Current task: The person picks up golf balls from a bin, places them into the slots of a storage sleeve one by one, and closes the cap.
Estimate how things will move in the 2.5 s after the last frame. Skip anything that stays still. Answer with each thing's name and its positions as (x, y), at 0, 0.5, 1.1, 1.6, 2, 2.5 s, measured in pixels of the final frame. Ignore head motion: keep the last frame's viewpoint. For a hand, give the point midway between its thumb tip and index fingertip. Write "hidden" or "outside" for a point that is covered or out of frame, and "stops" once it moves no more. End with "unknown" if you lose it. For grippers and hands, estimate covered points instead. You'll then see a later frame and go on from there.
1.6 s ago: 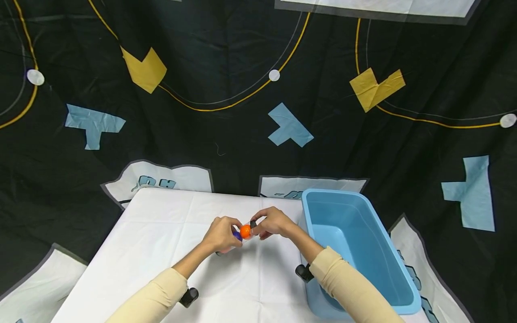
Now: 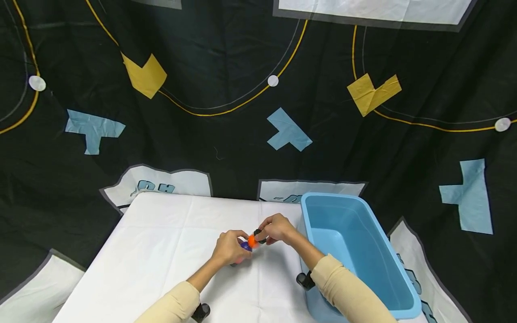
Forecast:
golf ball storage sleeve with black cap: (246, 246) (246, 246) (245, 246) (244, 247) (244, 247) (254, 231)
orange golf ball: (253, 241) (251, 240) (251, 240) (250, 241) (248, 240) (254, 226)
left hand: (252, 248) (251, 249) (252, 248) (251, 248) (250, 247) (257, 226)
right hand: (258, 235) (257, 235) (257, 235) (256, 236) (255, 234) (272, 215)

